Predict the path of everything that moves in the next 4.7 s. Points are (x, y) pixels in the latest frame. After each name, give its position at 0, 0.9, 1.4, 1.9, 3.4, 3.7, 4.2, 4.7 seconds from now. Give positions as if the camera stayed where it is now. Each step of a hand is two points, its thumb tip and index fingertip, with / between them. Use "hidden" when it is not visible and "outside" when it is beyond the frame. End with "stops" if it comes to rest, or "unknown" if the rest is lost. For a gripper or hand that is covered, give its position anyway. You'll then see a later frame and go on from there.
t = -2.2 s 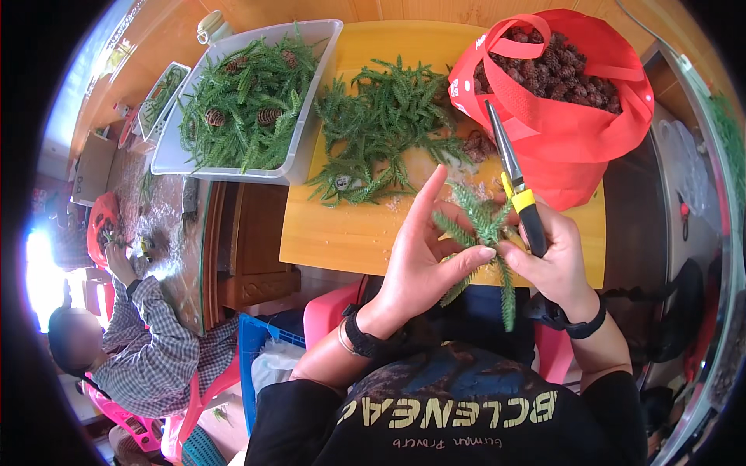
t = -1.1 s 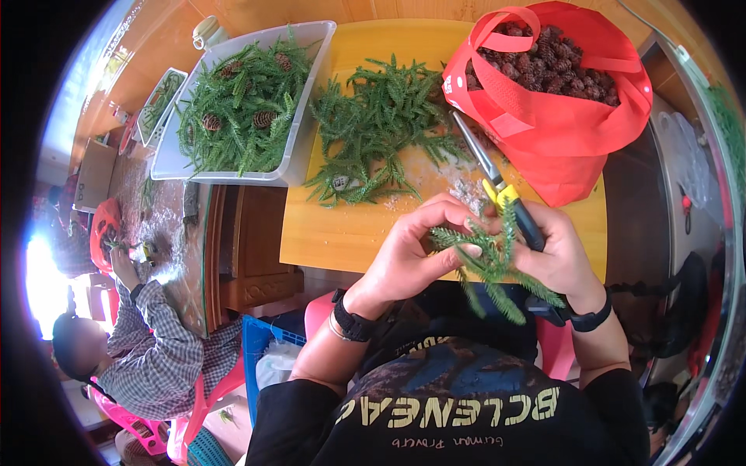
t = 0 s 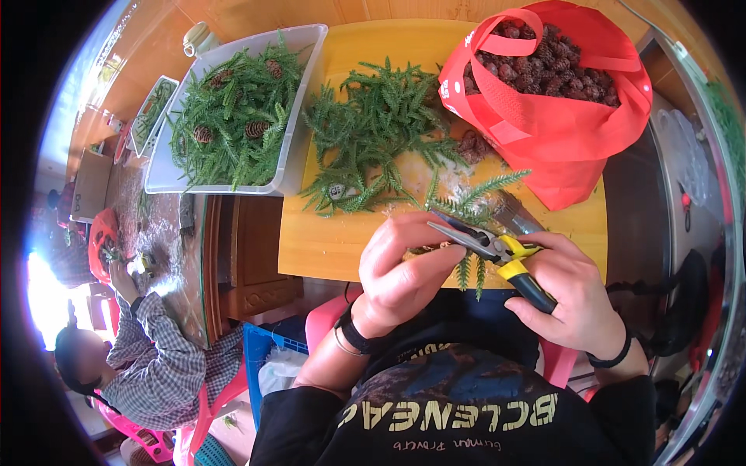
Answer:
yellow and black needle-nose pliers: (502, 252) (489, 265) (485, 263) (473, 251) (518, 190) (533, 196) (526, 190) (526, 190)
green pine sprig with cone: (459, 225) (449, 218) (447, 223) (449, 231) (444, 247) (448, 248) (449, 241) (462, 236)
left hand: (450, 254)/(455, 243) (439, 275)/(452, 263) (435, 278)/(452, 268) (435, 255)/(444, 248) (431, 255)/(410, 236) (431, 249)/(417, 225) (420, 230)/(416, 208) (462, 249)/(446, 196)
right hand: (514, 306)/(528, 281) (508, 306)/(519, 282) (509, 306)/(516, 278) (495, 284)/(500, 272) (532, 239)/(542, 223) (543, 230)/(552, 216) (509, 245)/(516, 210) (477, 250)/(480, 194)

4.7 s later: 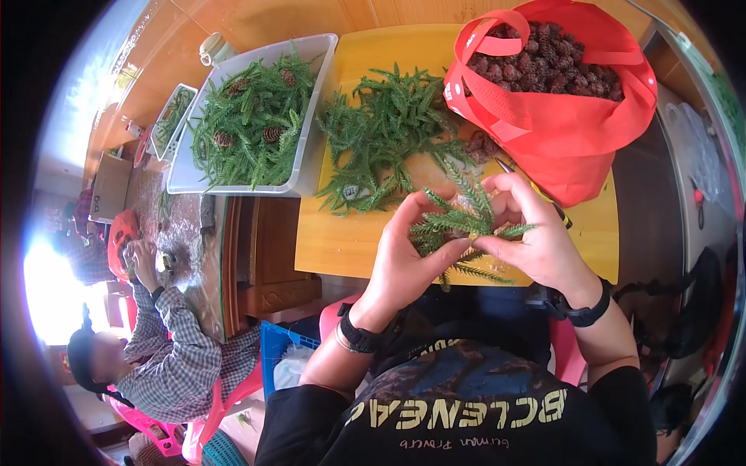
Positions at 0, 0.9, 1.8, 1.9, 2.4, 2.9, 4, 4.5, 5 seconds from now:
green pine sprig with cone: (466, 232) (479, 218) (212, 58) (217, 62) hidden hidden hidden hidden hidden
left hand: (467, 244)/(450, 193) (472, 221)/(467, 196) (192, 53)/(201, 54) (200, 55)/(207, 55) (197, 60)/(187, 66) (406, 173)/(406, 153) (486, 194)/(488, 194) (474, 183)/(470, 183) (475, 157)/(483, 144)
right hand: (482, 245)/(483, 190) (495, 232)/(493, 183) (521, 255)/(512, 223) (518, 260)/(509, 230) (512, 271)/(502, 244) (573, 230)/(574, 213) (570, 145)/(568, 123) (512, 204)/(510, 189) (554, 202)/(545, 200)

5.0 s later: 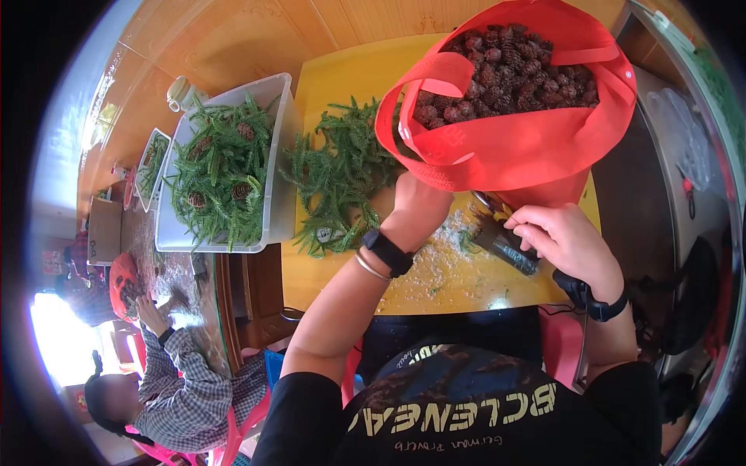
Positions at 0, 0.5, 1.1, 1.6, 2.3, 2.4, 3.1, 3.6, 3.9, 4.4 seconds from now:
small brown pine cone: hidden (437, 221) (435, 228) (436, 229) (438, 243) (440, 242) (447, 243) (448, 250) (441, 252) (442, 253)
thin piece of wire: hidden (486, 225) (462, 236) (439, 238) (449, 242) (449, 242) (462, 245) (464, 245) (459, 251) (458, 248)
left hand: (446, 182)/(453, 168) (436, 229)/(439, 208) (432, 240)/(423, 217) (436, 250)/(424, 209) (438, 265)/(427, 228) (437, 263)/(427, 227) (448, 262)/(430, 214) (436, 261)/(441, 234) (434, 262)/(435, 239) (422, 256)/(430, 246)
right hand: (525, 230)/(516, 227) (514, 234)/(502, 227) (485, 244)/(478, 232) (472, 247)/(473, 239) (473, 249)/(473, 242) (473, 249)/(473, 242) (476, 246)/(478, 239) (475, 248)/(482, 234) (475, 248)/(480, 239) (473, 248)/(478, 241)

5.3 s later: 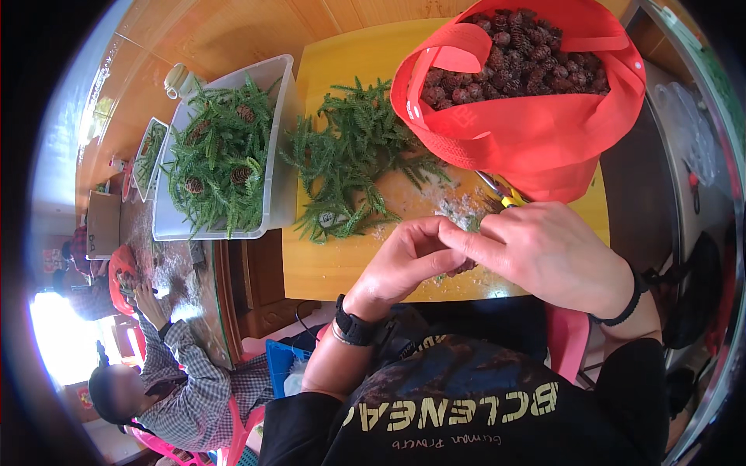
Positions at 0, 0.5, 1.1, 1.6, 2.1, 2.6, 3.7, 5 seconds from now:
small brown pine cone: (459, 263) (449, 237) (458, 251) (458, 244) (453, 239) (454, 244) (460, 247) (470, 237)
thin piece of wire: (473, 230) (476, 229) (489, 240) (477, 248) (469, 242) (475, 247) (486, 233) (478, 235)
left hand: (464, 260)/(462, 247) (447, 236)/(445, 227) (449, 250)/(451, 235) (444, 243)/(443, 234) (440, 234)/(435, 231) (443, 237)/(441, 232) (447, 246)/(448, 237) (470, 253)/(460, 243)
right hand: (498, 255)/(450, 228) (498, 227)/(491, 178) (473, 262)/(465, 224) (479, 250)/(481, 242) (474, 247)/(480, 241) (474, 253)/(484, 242) (477, 247)/(471, 233) (482, 242)/(492, 237)

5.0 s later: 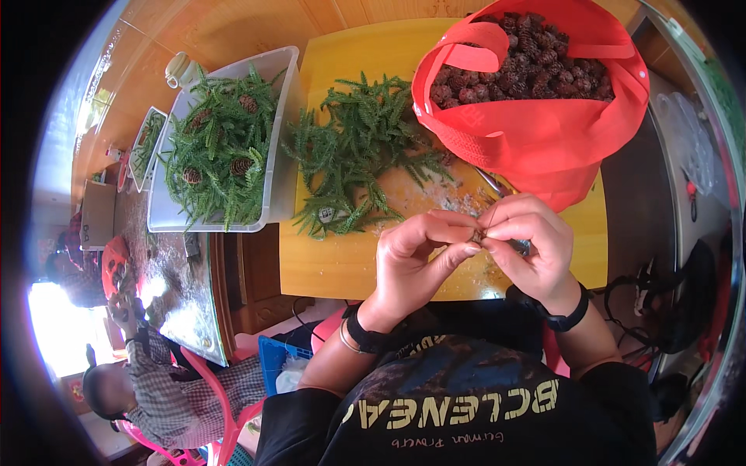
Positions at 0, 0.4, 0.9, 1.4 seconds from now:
yellow and black needle-nose pliers: (499, 188) (499, 188) (509, 202) (526, 210)
small brown pine cone: (476, 236) (472, 233) (443, 238) (419, 238)
thin piece of wire: (484, 234) (475, 232) (463, 229) (442, 221)
left hand: (475, 253)/(465, 242) (467, 245)/(461, 235) (426, 237)/(428, 229) (403, 234)/(406, 225)
right hand: (487, 241)/(497, 237) (487, 244)/(490, 231) (526, 241)/(533, 205) (548, 241)/(559, 233)

